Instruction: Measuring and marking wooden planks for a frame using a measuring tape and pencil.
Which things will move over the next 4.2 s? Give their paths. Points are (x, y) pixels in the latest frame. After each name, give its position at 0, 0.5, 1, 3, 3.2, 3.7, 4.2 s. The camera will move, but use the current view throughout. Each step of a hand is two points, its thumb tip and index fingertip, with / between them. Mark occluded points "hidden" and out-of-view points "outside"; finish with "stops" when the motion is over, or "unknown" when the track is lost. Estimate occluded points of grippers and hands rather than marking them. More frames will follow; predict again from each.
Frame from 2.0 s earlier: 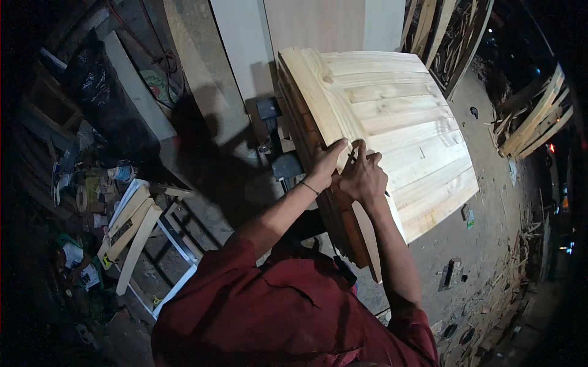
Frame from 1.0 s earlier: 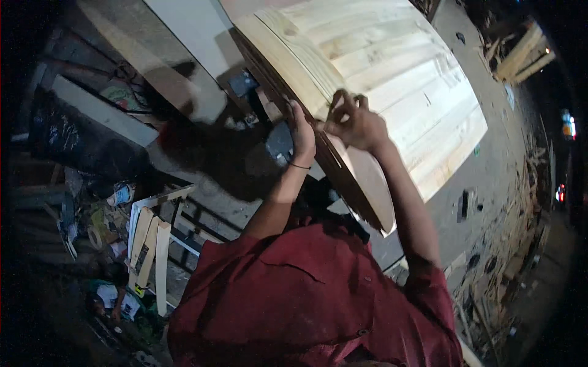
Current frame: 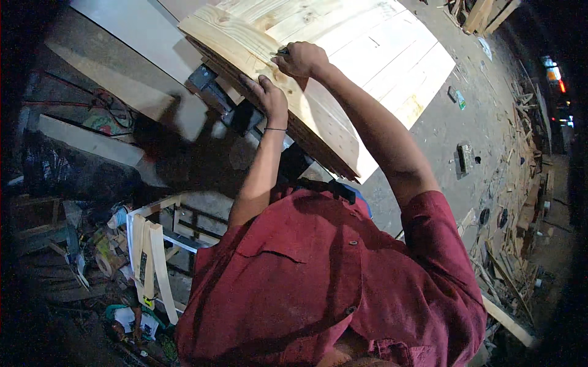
left hand: (260, 75)/(240, 74) (264, 76)/(245, 73) (271, 80)/(256, 72) (543, 286)/(541, 287) (545, 261)/(540, 268) (530, 281)/(522, 287) (508, 336)/(512, 331)
right hand: (274, 62)/(292, 58) (278, 62)/(294, 60) (279, 62)/(295, 58) (367, 275)/(362, 277) (361, 279)/(358, 281) (378, 281)/(375, 284) (403, 288)/(400, 290)

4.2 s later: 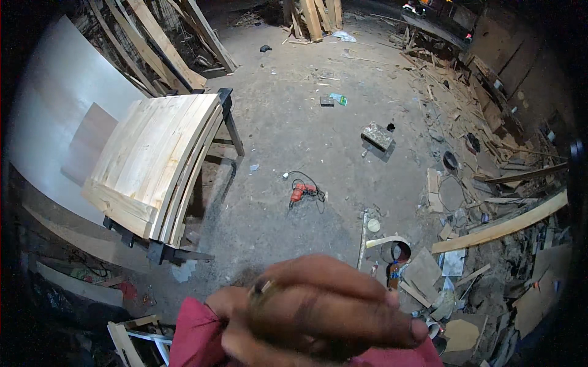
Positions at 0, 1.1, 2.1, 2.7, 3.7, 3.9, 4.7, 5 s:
right hand: (381, 288)/(383, 292) (361, 324)/(364, 324) (379, 358)/(381, 357) outside outside outside outside outside

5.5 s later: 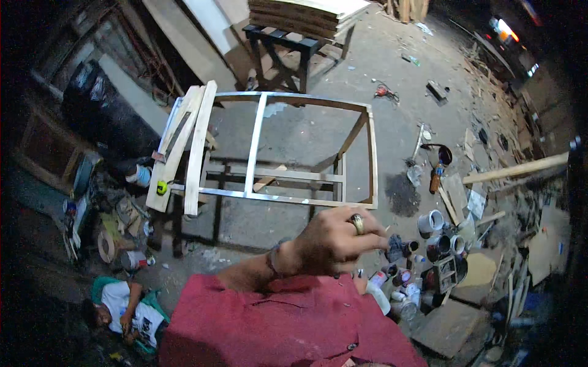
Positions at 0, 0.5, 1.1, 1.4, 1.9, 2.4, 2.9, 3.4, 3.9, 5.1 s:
dark pencil: hidden (371, 252) (358, 257) (352, 259) (341, 263) (337, 250) (334, 234) (335, 242) (336, 248) (330, 257)
pale wooden plank: (199, 147) (199, 147) (220, 141) (296, 155) (307, 176) stops
left hand: (365, 252)/(380, 248) (242, 196)/(236, 188) (208, 191)/(203, 189) (251, 176)/(253, 170) (253, 161)/(247, 148) (173, 195)/(162, 183) (167, 185)/(152, 175) (176, 197)/(159, 191) (164, 179)/(154, 177) (176, 151)/(172, 144)
right hand: (363, 279)/(366, 279) (363, 252)/(365, 256) (330, 267)/(334, 270) (327, 274)/(329, 279) (333, 261)/(333, 268) (331, 262)/(334, 269) (326, 232)/(325, 238) (324, 267)/(333, 264) (328, 246)/(330, 253) (322, 255)/(323, 260)

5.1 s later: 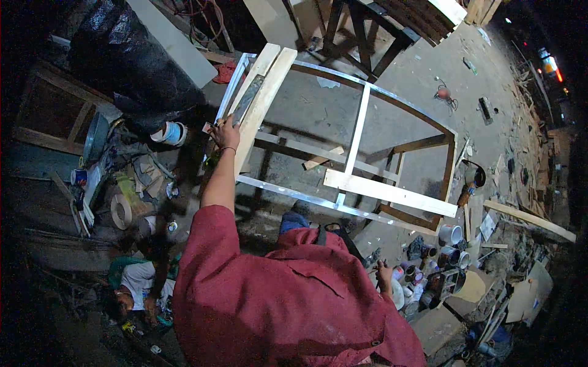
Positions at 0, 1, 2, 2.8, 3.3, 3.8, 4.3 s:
dark pencil: (384, 263) (396, 245) hidden (447, 212) (446, 212) (444, 199) (394, 191)
wooden plank with brown streak: (257, 112) (285, 144) (394, 215) (386, 199) (386, 196) (399, 197) (399, 197)
left hand: (239, 123)/(233, 114) (268, 161)/(271, 156) (311, 187)/(307, 193) (314, 166)/(303, 163) (316, 166)/(307, 160) (371, 202)/(382, 168) (368, 197)/(380, 167)
right hand: (379, 260)/(377, 264) (390, 239)/(388, 241) (416, 216)/(406, 221) (444, 209)/(443, 206) (444, 209)/(443, 206) (452, 196)/(447, 197) (398, 191)/(394, 190)

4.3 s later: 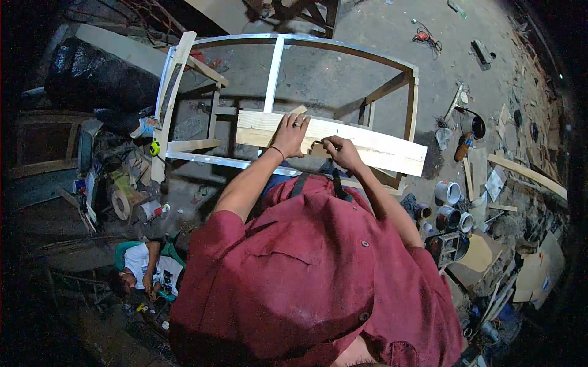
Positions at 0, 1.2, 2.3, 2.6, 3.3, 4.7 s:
dark pencil: (322, 143) (334, 156) (408, 206) (403, 206) (388, 217) (346, 180)
wooden plank with brown streak: (329, 149) (329, 149) (349, 118) (347, 93) (339, 123) (340, 124)
left hand: (301, 154)/(307, 118) (301, 155)/(306, 116) (330, 121)/(333, 101) (334, 127)/(338, 90) (341, 135)/(335, 105) (152, 137)/(153, 136)
right hand: (326, 142)/(325, 142) (333, 158)/(334, 154) (414, 210)/(408, 206) (411, 208)/(405, 206) (397, 219)/(390, 217) (344, 175)/(341, 175)

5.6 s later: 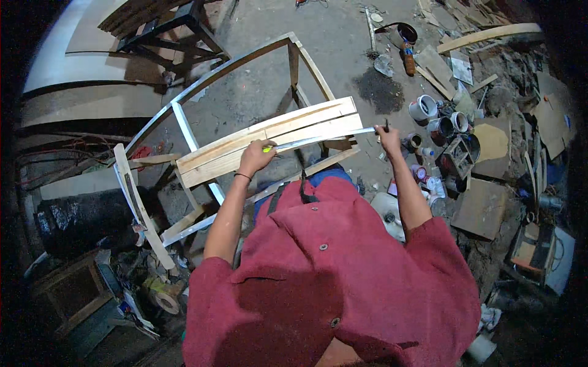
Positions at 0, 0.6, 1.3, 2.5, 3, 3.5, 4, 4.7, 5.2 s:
dark pencil: (387, 126) (374, 125) (360, 137) (375, 140) (373, 137) (360, 123) (354, 124) stops
left hand: (276, 150)/(274, 146) (264, 155)/(258, 157) stops
right hand: (375, 125)/(376, 130) (369, 121)/(371, 126) (347, 135)/(346, 130) (367, 132)/(366, 128) (362, 131)/(362, 129) (345, 124)/(345, 124) (340, 129)/(340, 131) stops

